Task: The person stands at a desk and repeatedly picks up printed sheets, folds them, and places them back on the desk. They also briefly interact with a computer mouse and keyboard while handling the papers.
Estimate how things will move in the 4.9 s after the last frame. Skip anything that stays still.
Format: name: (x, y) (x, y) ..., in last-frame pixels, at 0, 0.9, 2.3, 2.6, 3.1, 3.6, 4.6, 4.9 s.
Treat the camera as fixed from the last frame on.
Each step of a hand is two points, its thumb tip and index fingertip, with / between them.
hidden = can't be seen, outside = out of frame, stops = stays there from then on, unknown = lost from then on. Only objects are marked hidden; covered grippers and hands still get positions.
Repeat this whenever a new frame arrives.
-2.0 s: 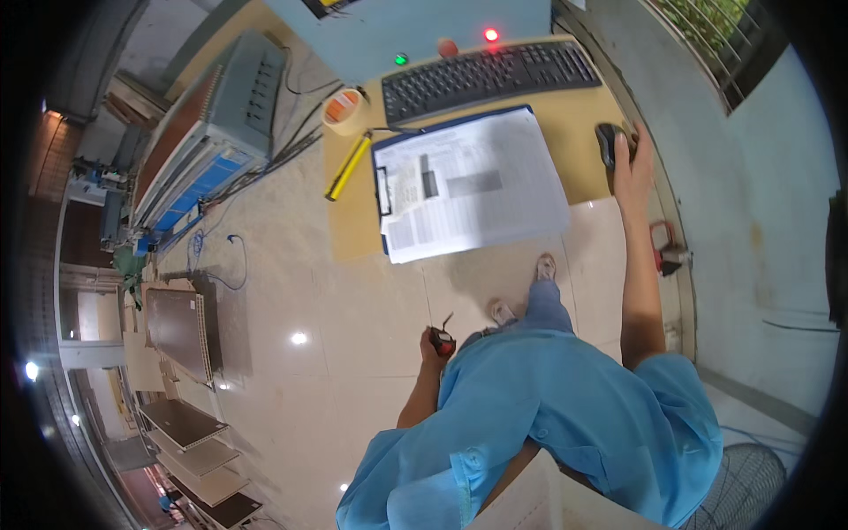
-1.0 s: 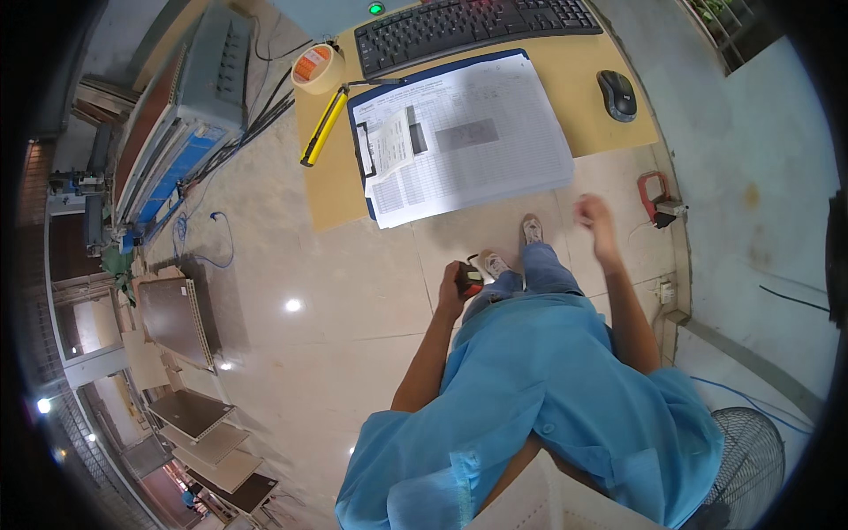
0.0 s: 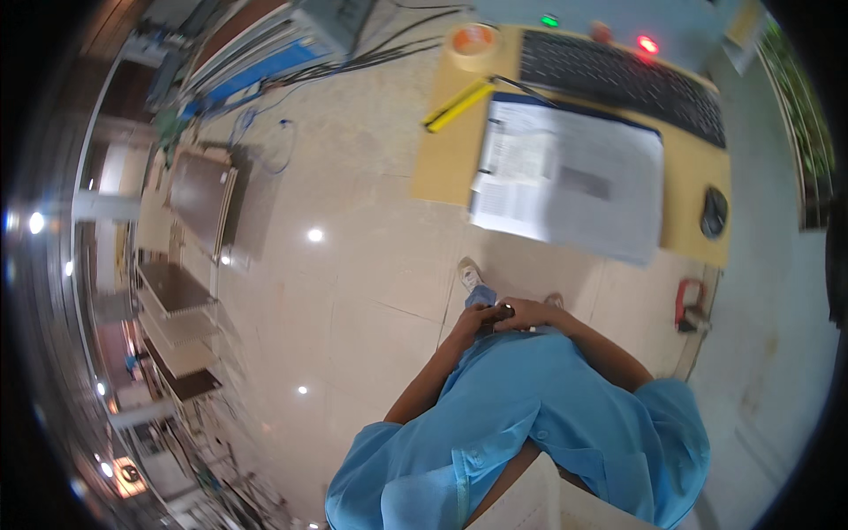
black and orange tape measure: (502, 313) (426, 191) (440, 122) hidden hidden hidden (442, 134) (442, 134)
printed sheet with two grey rectangles: (572, 182) (572, 182) (572, 182) (572, 182) (589, 178) (536, 184) (531, 178) (462, 257)
foldable strip of white labels: (525, 156) (525, 156) (525, 156) (525, 156) (526, 153) (532, 152) (514, 190) (423, 223)
stack of printed sheets with a label slip: (572, 187) (572, 187) (572, 187) (572, 187) (572, 187) (599, 192) (608, 195) (608, 195)
left hand: (489, 306)/(493, 310) (334, 99)/(341, 104) (454, 102)/(469, 84) (473, 140)/(474, 123) (509, 143)/(501, 106) (498, 137)/(487, 110) (506, 194)/(516, 178) (411, 211)/(428, 194)
right hand: (496, 330)/(499, 314) (403, 178)/(412, 184) (418, 128)/(446, 107) (541, 146)/(581, 161) (531, 152)/(549, 158) (551, 152)/(557, 145) (535, 191)/(533, 183) (618, 194)/(622, 177)

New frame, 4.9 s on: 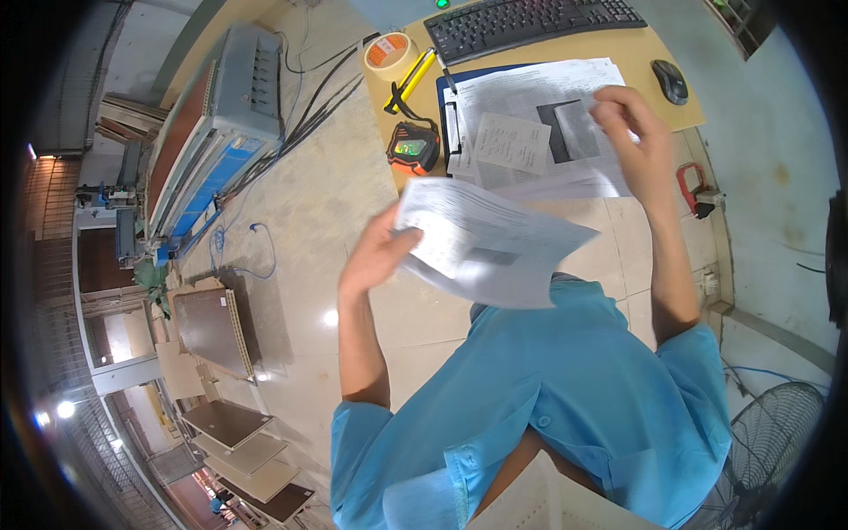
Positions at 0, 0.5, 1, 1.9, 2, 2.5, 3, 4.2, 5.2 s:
printed sheet with two grey rectangles: (488, 249) (373, 285) (409, 216) (423, 205) (428, 202) (444, 203) (438, 197) (300, 291) (267, 149)
foldable strip of white labels: (437, 236) (422, 209) (409, 185) (404, 173) (408, 172) (415, 173) (401, 187) (296, 255) (269, 134)
stack of printed sheets with a label slip: (547, 131) (553, 133) (554, 131) (559, 125) (561, 123) (559, 125) (564, 118) stops
left hand: (421, 230)/(428, 207) (302, 189)/(317, 207) (453, 140)/(424, 138) (448, 132)/(419, 132) (454, 130)/(425, 135) (457, 124)/(437, 136) (446, 104)/(429, 128) (291, 271)/(289, 247) (270, 140)/(274, 135)
right hand: (592, 113)/(587, 98) (492, 157)/(483, 127) (490, 178)/(483, 136) (499, 173)/(490, 135) (502, 171)/(491, 135) (500, 167)/(486, 136) (535, 151)/(519, 104) (323, 256)/(293, 254) (277, 140)/(265, 134)

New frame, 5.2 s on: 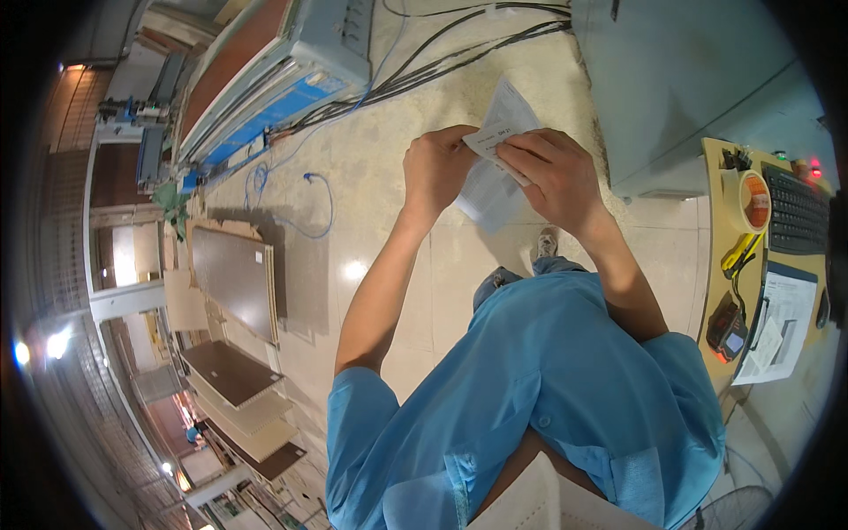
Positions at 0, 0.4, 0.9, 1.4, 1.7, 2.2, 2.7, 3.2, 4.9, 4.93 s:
printed sheet with two grey rectangles: (494, 175) (530, 121) (550, 43) (613, 68) (589, 69) (492, 101) (506, 97) (518, 122) (558, 66) (558, 66)
foldable strip of white labels: (496, 143) (543, 102) (565, 52) (634, 98) (668, 153) (538, 45) (536, 68) (555, 91) (597, 111) (597, 111)
left hand: (476, 144)/(480, 135) (519, 97)/(520, 90) (554, 39)/(557, 35) (598, 58)/(602, 55) (580, 31)/(593, 32) (514, 46)/(535, 59) (519, 53)/(531, 68) (538, 52)/(555, 71) (549, 102)/(558, 103) (549, 98)/(558, 100)
right hand: (515, 167)/(504, 150) (556, 126)/(551, 102) (563, 65)/(565, 51) (626, 111)/(636, 89) (685, 153)/(691, 149) (533, 74)/(533, 59) (531, 81)/(565, 85) (563, 107)/(559, 124) (566, 131)/(566, 135) (569, 130)/(569, 135)

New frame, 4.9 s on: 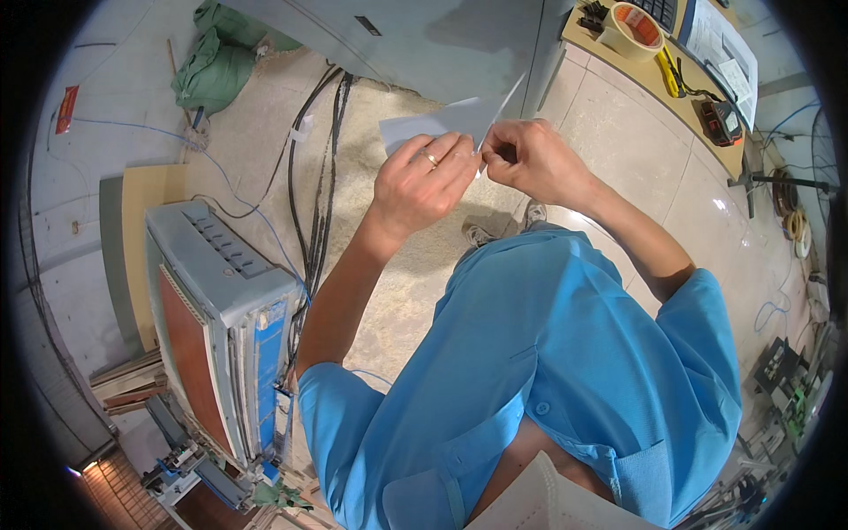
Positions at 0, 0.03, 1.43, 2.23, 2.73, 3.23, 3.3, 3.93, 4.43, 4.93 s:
printed sheet with two grey rectangles: (435, 126) (435, 126) (514, 204) (520, 203) (511, 197) (488, 193) (489, 197) (506, 204) (474, 219) (467, 115)
foldable strip of white labels: (497, 119) (497, 119) (488, 201) (488, 194) (495, 183) (515, 179) (514, 181) (500, 170) (490, 183) (455, 149)
left hand: (465, 160)/(473, 152) (462, 158)/(470, 151) (474, 191)/(472, 174) (490, 175)/(489, 171) (490, 151)/(487, 160) (499, 149)/(496, 154) (500, 151)/(495, 155) (494, 138)/(483, 155) (488, 150)/(475, 162) (428, 135)/(440, 142)
right hand: (497, 161)/(498, 162) (497, 157)/(499, 158) (492, 190)/(479, 180) (505, 168)/(498, 156) (520, 130)/(516, 116) (522, 148)/(518, 136) (524, 149)/(518, 138) (508, 141)/(518, 135) (501, 150)/(507, 142) (529, 118)/(532, 106)

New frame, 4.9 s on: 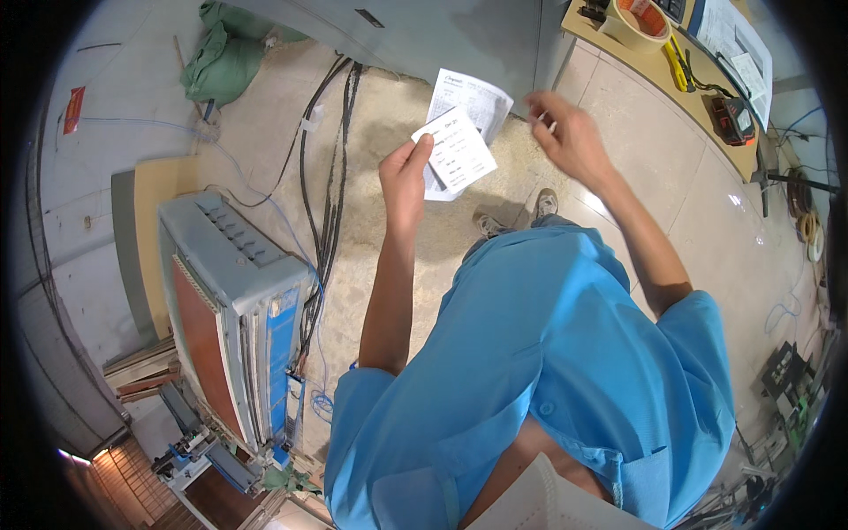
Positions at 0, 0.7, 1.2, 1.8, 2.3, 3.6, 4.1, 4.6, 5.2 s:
printed sheet with two grey rectangles: (466, 114) (462, 107) (471, 83) (459, 76) (449, 60) (335, 171) (533, 116) (530, 118) (512, 144)
foldable strip of white labels: (454, 150) (489, 148) (448, 117) (429, 155) (406, 112) (473, 204) (480, 145) (483, 140) (482, 136)
left hand: (427, 136)/(439, 142) (460, 139)/(457, 121) (427, 98)/(442, 97) (393, 91)/(416, 81) (399, 63)/(429, 53) (243, 201)/(271, 178) (483, 145)/(490, 133) (479, 124)/(494, 127) (481, 123)/(487, 120)
right hand: (530, 117)/(534, 104) (506, 138)/(517, 158) (497, 174)/(527, 186) (467, 190)/(475, 183) (446, 160)/(452, 109) (566, 122)/(560, 119) (489, 68)/(485, 56) (493, 0)/outside (523, 13)/(522, 2)

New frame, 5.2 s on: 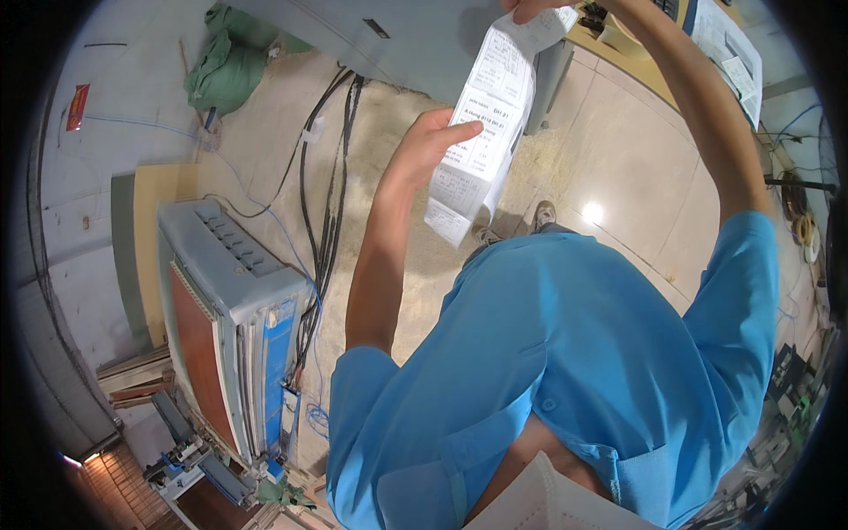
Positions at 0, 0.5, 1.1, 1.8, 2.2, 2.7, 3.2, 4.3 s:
printed sheet with two grey rectangles: (510, 146) (490, 169) (477, 173) (449, 147) (466, 193) (491, 127) (469, 152) (394, 148)
foldable strip of white labels: (481, 139) (467, 147) (463, 150) (413, 177) (459, 145) (466, 154) (411, 168) (358, 152)
three-panel piece of white label strip: hidden hidden hidden (494, 66) (436, 44) (512, 28) (479, 46) (452, 89)
left hand: (480, 125)/(486, 124) (475, 137)/(478, 138) (479, 127)/(475, 134) (418, 145)/(418, 147) (445, 102)/(451, 102) (476, 105)/(473, 81) (415, 102)/(423, 98) (359, 96)/(372, 93)
right hand: (520, 22)/(519, 11) (505, 99)/(499, 88) (466, 113)/(487, 122) (459, 16)/(460, 27) outside outside (589, 18)/(579, 15) (554, 127)/(547, 120)

